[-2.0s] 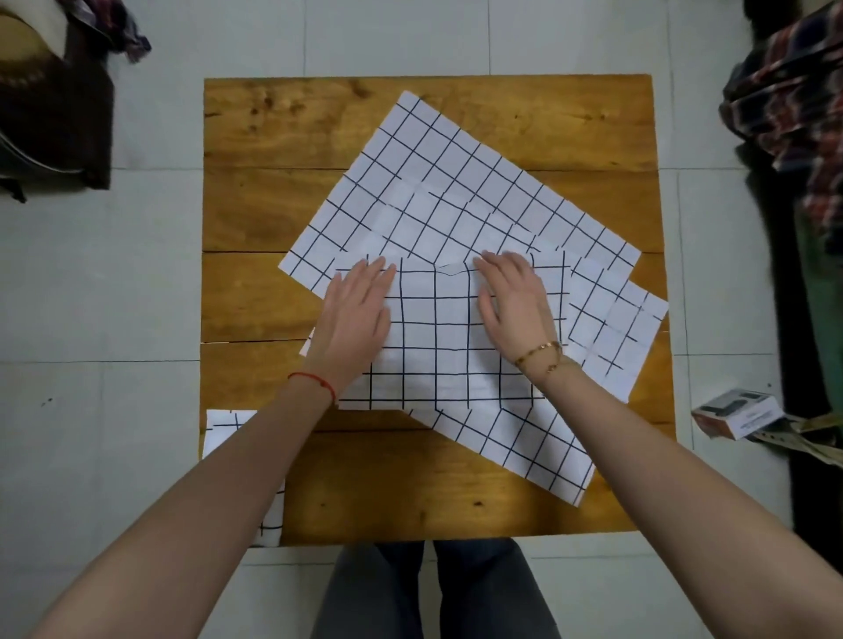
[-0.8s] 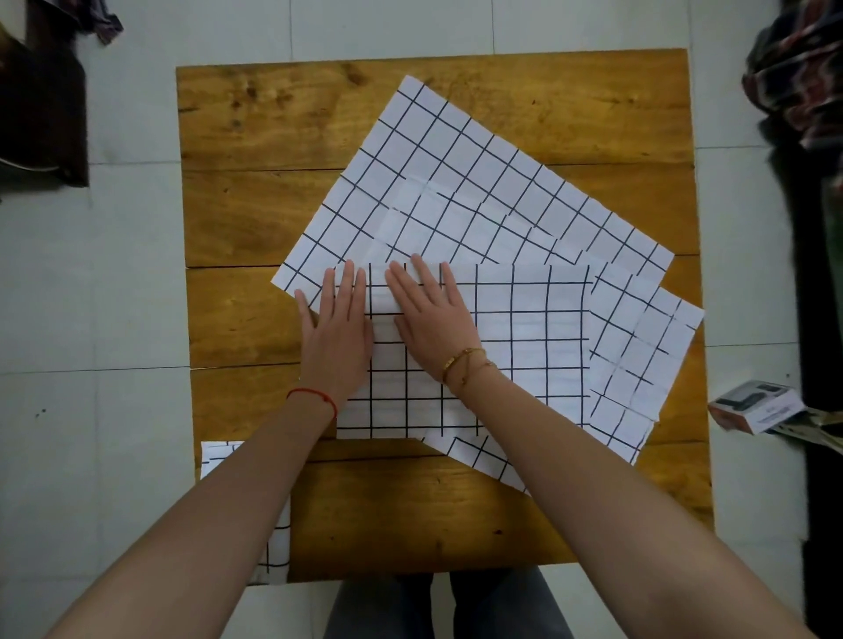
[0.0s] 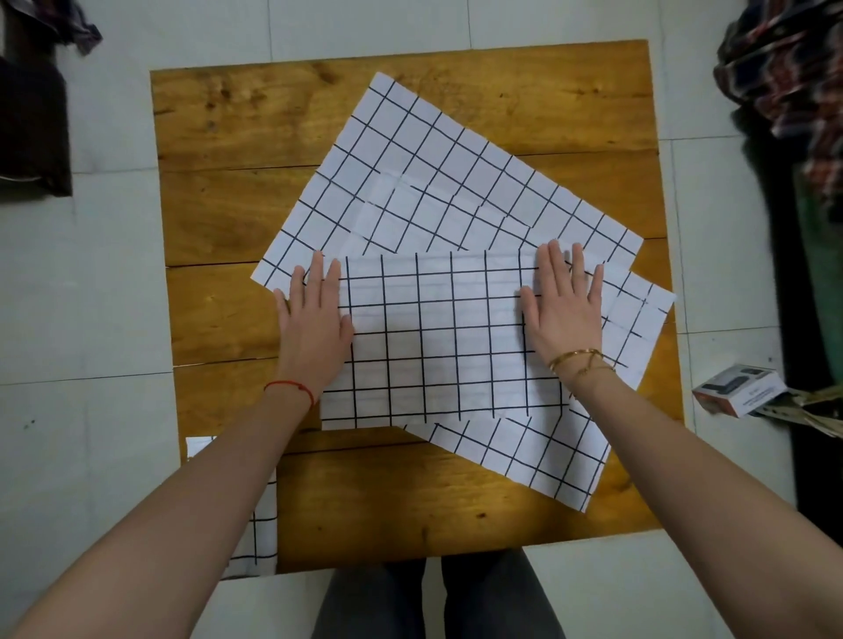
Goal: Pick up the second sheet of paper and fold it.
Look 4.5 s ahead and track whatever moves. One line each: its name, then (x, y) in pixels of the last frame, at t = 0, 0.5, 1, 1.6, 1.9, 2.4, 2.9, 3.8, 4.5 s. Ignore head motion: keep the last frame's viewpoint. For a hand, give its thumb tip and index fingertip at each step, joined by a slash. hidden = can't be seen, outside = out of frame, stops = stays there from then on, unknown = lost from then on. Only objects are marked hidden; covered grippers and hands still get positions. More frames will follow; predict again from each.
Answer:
white grid-patterned sheet: (445, 339) (439, 338) (436, 340) (444, 335) (473, 327) (480, 337) stops
left hand: (344, 314)/(331, 264) (330, 334)/(309, 339) (350, 336)/(327, 320) (430, 328)/(409, 266) (511, 334)/(474, 272) (440, 346)/(441, 301) (432, 372)/(436, 310) (423, 318)/(419, 258) (421, 326)/(418, 279)
right hand: (528, 287)/(546, 248) (451, 356)/(449, 305) (445, 358)/(444, 305) (421, 345)/(424, 300) (540, 304)/(508, 319) (533, 316)/(530, 316) (542, 309)/(543, 300) (465, 300)/(461, 258) (467, 316)/(453, 273)

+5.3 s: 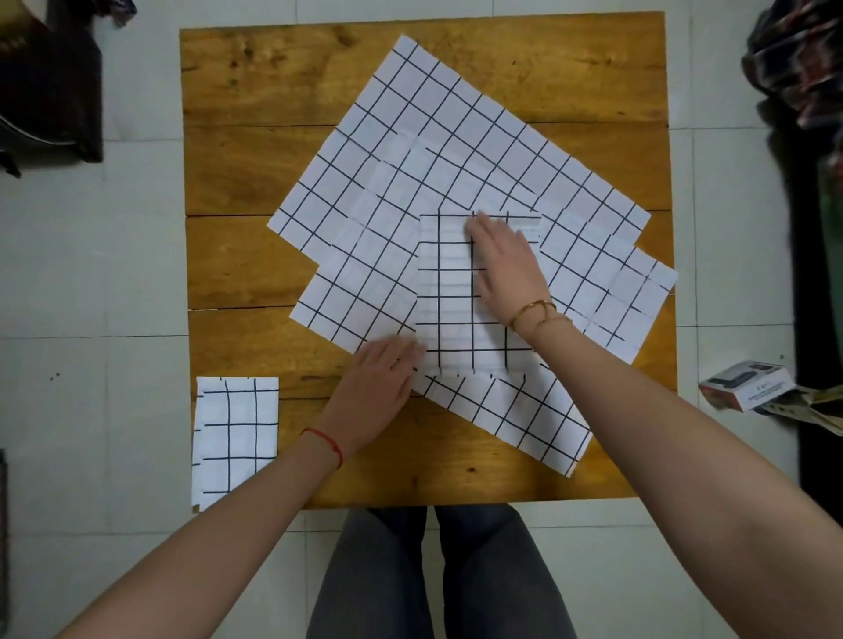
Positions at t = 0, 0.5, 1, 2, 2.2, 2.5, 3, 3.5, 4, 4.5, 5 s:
white grid-patterned sheet: (472, 295) (477, 296) (476, 293) (467, 325) (465, 324) (462, 323) (461, 330) (458, 331) (458, 328) (458, 331) (457, 336)
left hand: (411, 374)/(422, 345) (422, 292)/(413, 288) (420, 291)/(415, 278) (385, 298)/(408, 294) (389, 299)/(411, 291) (413, 321)/(411, 281) (410, 361)/(410, 302) (415, 362)/(412, 298) (396, 393)/(412, 357) (383, 412)/(404, 365) (404, 364)/(395, 352)
right hand: (486, 267)/(474, 220) (537, 286)/(548, 286) (527, 290)/(535, 288) (540, 304)/(511, 295) (539, 304)/(506, 297) (540, 306)/(516, 305) (431, 332)/(421, 291) (501, 337)/(506, 299) (461, 380)/(449, 343) (493, 409)/(483, 369) (509, 319)/(506, 315)

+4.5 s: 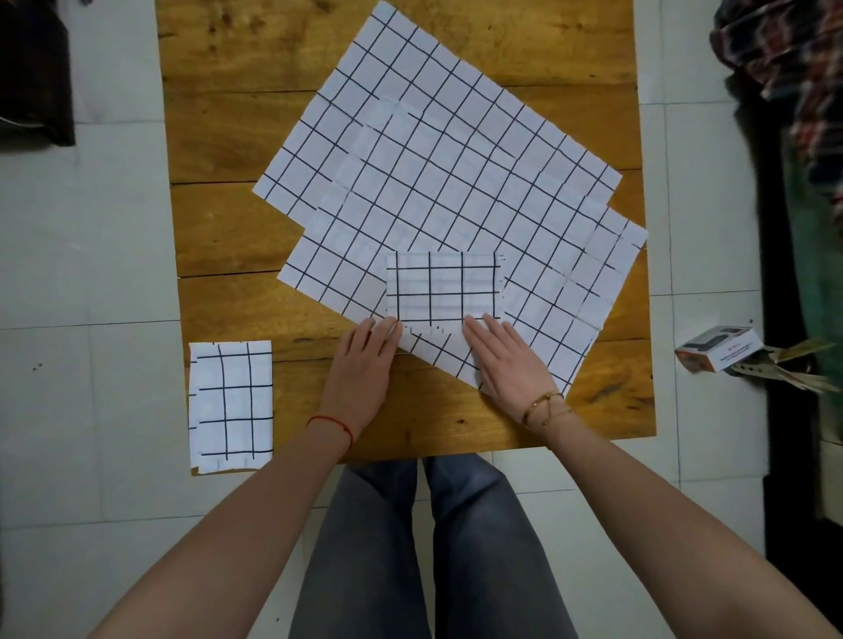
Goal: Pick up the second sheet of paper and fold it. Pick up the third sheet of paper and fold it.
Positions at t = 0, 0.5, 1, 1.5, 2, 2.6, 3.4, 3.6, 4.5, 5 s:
white grid-patterned sheet: (444, 289) (443, 290) (442, 291) (425, 298) (341, 362) (312, 400) (318, 405) stops
white grid-patterned sheet: (464, 240) (464, 240) (464, 240) (464, 240) (464, 240) (464, 240) (470, 256) (474, 258) (512, 252) (560, 278)
left hand: (374, 368)/(394, 324) (394, 320)/(384, 309) (405, 312)/(391, 316) (375, 304)/(360, 298) (296, 327)/(292, 307) (277, 350)/(289, 337) (267, 305)/(273, 290) (268, 296)/(273, 282) (388, 245)/(394, 228) (542, 151)/(505, 127)
right hand: (480, 362)/(469, 325) (492, 272)/(489, 269) (469, 250)/(467, 247) (465, 270)/(461, 265) (378, 357)/(385, 357) (345, 409)/(348, 414) (345, 311)/(351, 305) (333, 308)/(345, 290) (438, 299)/(442, 292) (575, 124)/(579, 108)

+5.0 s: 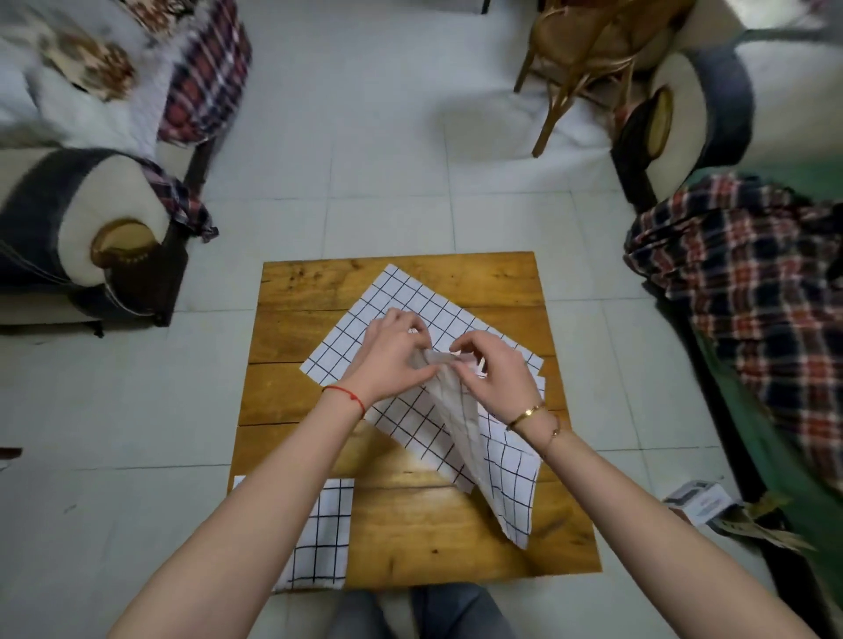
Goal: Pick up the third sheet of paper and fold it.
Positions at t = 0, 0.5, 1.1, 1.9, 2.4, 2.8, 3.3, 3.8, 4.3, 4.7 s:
white grid-patterned sheet: (485, 428) (483, 362) (432, 315) (406, 335) (409, 362) (414, 396) (409, 380) (409, 394) (411, 404) (407, 406)
left hand: (443, 366)/(429, 353) (405, 317)/(392, 311) (308, 256)/(298, 246) (209, 310)/(220, 291) (261, 277)/(265, 265) (322, 281)/(328, 275) (325, 295)/(334, 288) (321, 372)/(328, 368) (312, 435)/(336, 435) (334, 369)/(341, 368)
right hand: (448, 360)/(454, 351) (520, 292)/(527, 293) (575, 252)/(579, 254) (582, 298)/(583, 299) (552, 270)/(552, 269) (518, 278)/(514, 280) (511, 299)/(501, 296) (512, 368)/(496, 364) (495, 435)/(484, 438) (493, 373)/(493, 381)

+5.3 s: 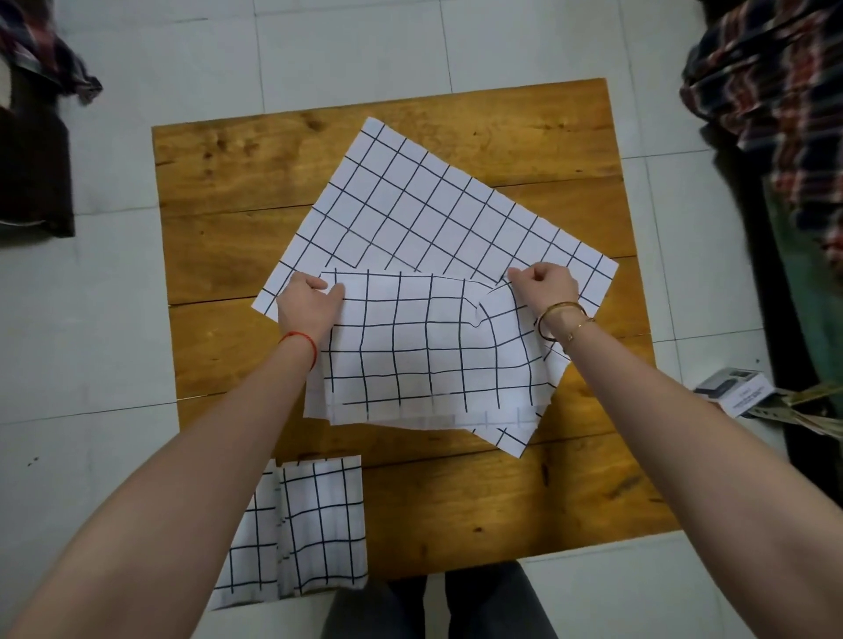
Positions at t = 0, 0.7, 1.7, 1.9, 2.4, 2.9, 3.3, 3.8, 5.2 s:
white grid-patterned sheet: (429, 349) (440, 347) (441, 341) (439, 334) (435, 332) (424, 330) (428, 326) (426, 328) (423, 332)
left hand: (338, 282)/(321, 286) (341, 295)/(321, 286) (332, 279)/(329, 280) (327, 274)/(322, 274) (317, 265)/(317, 268) (317, 272)/(315, 250) (334, 314)/(326, 275) (335, 317)/(323, 272) (330, 328)/(316, 336)
right hand: (515, 270)/(529, 288) (549, 283)/(545, 283) (543, 261)/(541, 278) (539, 251)/(543, 269) (535, 261)/(557, 247) (455, 263)/(451, 236) (363, 303)/(356, 267) (452, 285)/(465, 247) (432, 353)/(430, 305)

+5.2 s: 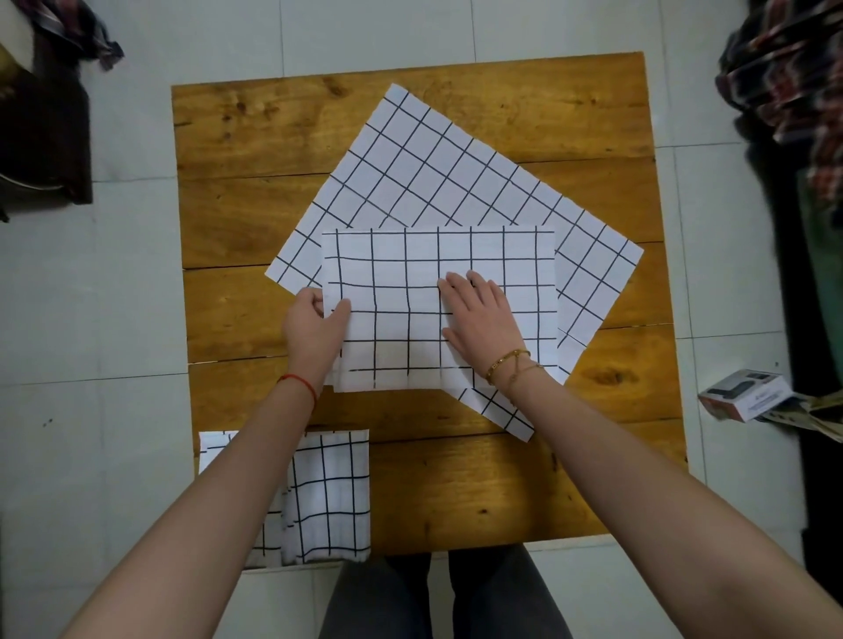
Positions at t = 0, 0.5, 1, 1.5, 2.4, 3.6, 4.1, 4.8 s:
white grid-patterned sheet: (439, 308) (460, 308) (486, 309) (488, 308) (487, 307) (483, 309) (484, 309) (474, 313)
left hand: (345, 299)/(330, 306) (443, 291)/(433, 251) (462, 317)/(467, 287) (425, 311)/(429, 261) (435, 291)/(432, 231) (415, 411)/(424, 379) (427, 305)/(420, 296) (415, 308)/(418, 298)
right hand: (447, 331)/(447, 282) (441, 312)/(446, 283) (535, 295)/(545, 323) (522, 278)/(525, 258) (518, 266)/(533, 228) (471, 282)/(469, 242) (538, 288)/(547, 290) (518, 291)/(529, 298)

